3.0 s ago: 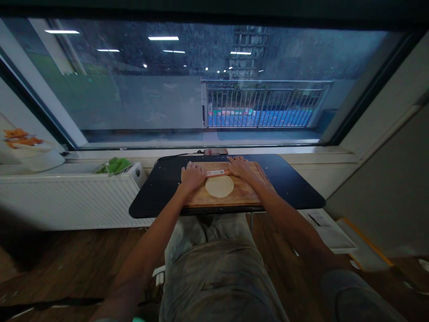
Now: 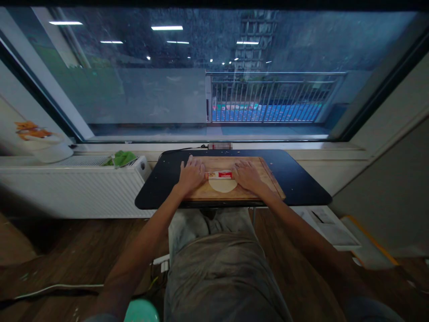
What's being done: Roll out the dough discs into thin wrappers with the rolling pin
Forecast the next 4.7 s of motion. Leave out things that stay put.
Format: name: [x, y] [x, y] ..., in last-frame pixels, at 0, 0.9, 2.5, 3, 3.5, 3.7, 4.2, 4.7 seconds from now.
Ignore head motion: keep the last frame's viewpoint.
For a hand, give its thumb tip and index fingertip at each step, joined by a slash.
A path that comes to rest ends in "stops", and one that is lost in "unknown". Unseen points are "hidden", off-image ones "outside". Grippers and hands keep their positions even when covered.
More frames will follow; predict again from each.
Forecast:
left hand: [202, 168]/[202, 163] [207, 162]/[208, 160] [219, 161]/[224, 158] unknown
right hand: [234, 171]/[233, 171] [233, 174]/[232, 173] [231, 178]/[233, 178] [226, 183]/[228, 172] [229, 180]/[229, 172] [235, 178]/[234, 173] [236, 176]/[234, 175] [239, 173]/[236, 169]

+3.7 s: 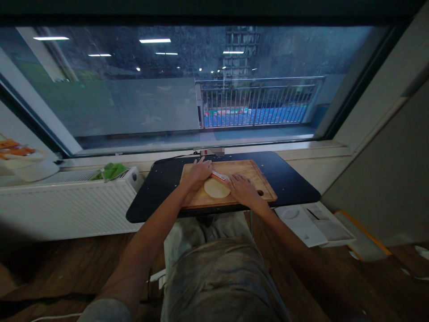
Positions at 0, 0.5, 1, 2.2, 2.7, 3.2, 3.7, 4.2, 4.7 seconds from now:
wooden rolling pin with red label: [219, 177] [218, 178] [216, 180] [216, 187] [216, 189] [216, 181] [216, 178] [216, 181] [216, 177]
left hand: [210, 168]/[213, 166] [207, 170]/[208, 171] [203, 177]/[204, 175] [202, 184]/[201, 187] [202, 185]/[204, 183] [204, 180]/[205, 178] stops
right hand: [227, 182]/[227, 178] [229, 181]/[227, 179] [232, 177]/[229, 173] [234, 184]/[232, 179] [234, 189]/[232, 181] [233, 175]/[231, 172] [231, 168]/[229, 165] [234, 177]/[232, 174] [232, 170]/[230, 168]

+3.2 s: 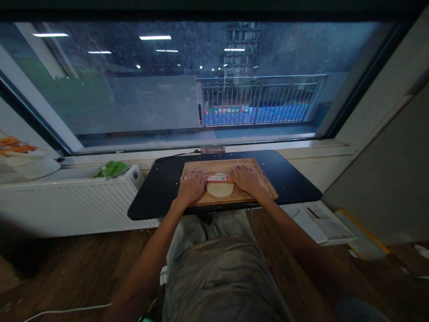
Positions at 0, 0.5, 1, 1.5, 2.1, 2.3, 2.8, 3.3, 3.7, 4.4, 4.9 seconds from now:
left hand: [205, 178]/[206, 176] [206, 176]/[206, 175] [206, 177]/[206, 178] [206, 176]/[207, 175] [206, 176]/[206, 177] [206, 176]/[207, 176] [204, 174]/[204, 178] [202, 182]/[203, 180] [200, 187]/[203, 181] [201, 178]/[203, 174] [201, 174]/[204, 172]
right hand: [234, 174]/[232, 170] [232, 166]/[230, 164] [235, 176]/[233, 173] [233, 169]/[231, 167] [235, 175]/[234, 172] [235, 172]/[233, 171] [236, 173]/[234, 174] [239, 182]/[236, 176] [240, 184]/[238, 176] [235, 172]/[234, 173] unknown

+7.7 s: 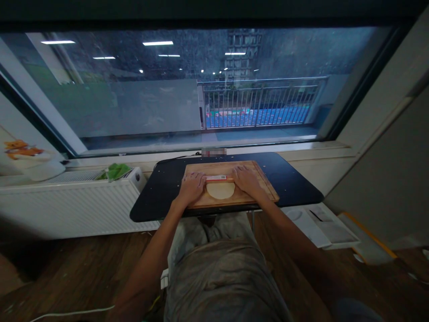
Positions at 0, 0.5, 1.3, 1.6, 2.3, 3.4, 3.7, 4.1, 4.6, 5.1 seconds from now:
wooden rolling pin with red label: [217, 178] [217, 182] [217, 190] [218, 183] [219, 190] [220, 184] [220, 187] [221, 191] [221, 191] [220, 183]
left hand: [203, 180]/[205, 177] [203, 180]/[204, 180] [202, 188]/[205, 185] [204, 176]/[204, 172] [204, 181]/[206, 179] [204, 178]/[204, 174] [202, 182]/[205, 181] [204, 188]/[205, 185] [204, 186]/[205, 181] [203, 176]/[204, 175]
right hand: [236, 174]/[233, 171] [234, 178]/[232, 177] [236, 189]/[234, 179] [233, 178]/[232, 174] [232, 198]/[234, 186] [238, 177]/[234, 176] [241, 182]/[237, 182] [242, 185]/[237, 183] [240, 182]/[238, 180] [238, 176]/[235, 174]

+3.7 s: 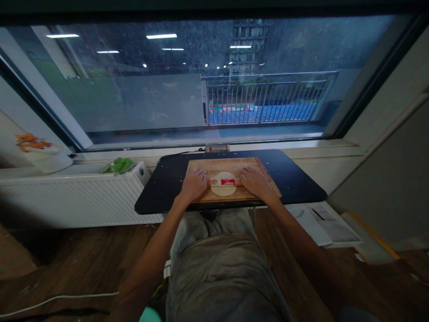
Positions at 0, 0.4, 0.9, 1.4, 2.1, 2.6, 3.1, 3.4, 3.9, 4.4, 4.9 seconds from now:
wooden rolling pin with red label: [223, 182] [223, 187] [223, 187] [223, 179] [224, 184] [224, 182] [224, 189] [225, 190] stops
left hand: [205, 178]/[207, 177] [206, 184]/[208, 181] [206, 182]/[208, 177] [206, 172]/[207, 171] [207, 178]/[208, 175] [208, 178]/[208, 176] [209, 186]/[210, 182] [209, 188]/[210, 183] [208, 191]/[211, 185] [208, 192]/[211, 187] [208, 194]/[212, 190]
right hand: [243, 178]/[239, 178] [244, 181]/[240, 179] [243, 179]/[240, 176] [240, 173]/[237, 170] [241, 177]/[239, 177] [241, 177]/[237, 175] [245, 184]/[240, 177] [246, 186]/[240, 180] [245, 191]/[240, 186] [245, 193]/[240, 187] [246, 195]/[241, 188]

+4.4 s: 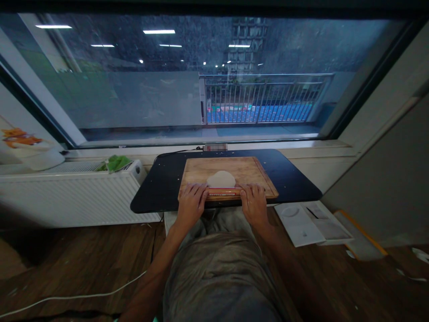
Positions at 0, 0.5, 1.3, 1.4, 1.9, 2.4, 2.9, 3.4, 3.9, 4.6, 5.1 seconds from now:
wooden rolling pin with red label: [222, 191] [222, 193] [221, 188] [221, 186] [220, 180] [219, 179] [219, 174] stops
left hand: [206, 191]/[208, 186] [205, 193]/[209, 189] [205, 185]/[207, 181] [205, 182]/[206, 179] [207, 178]/[206, 178] [213, 190]/[204, 169] [210, 186]/[197, 164] [213, 186]/[195, 163] [214, 188]/[198, 164] [209, 183]/[196, 164] [206, 178]/[197, 164]
right hand: [243, 192]/[238, 186] [244, 194]/[239, 187] [240, 185]/[236, 180] [238, 181]/[234, 178] [232, 172]/[231, 174] [235, 179]/[227, 171] [238, 177]/[231, 168] [237, 175]/[231, 168] [236, 176]/[231, 169] stops

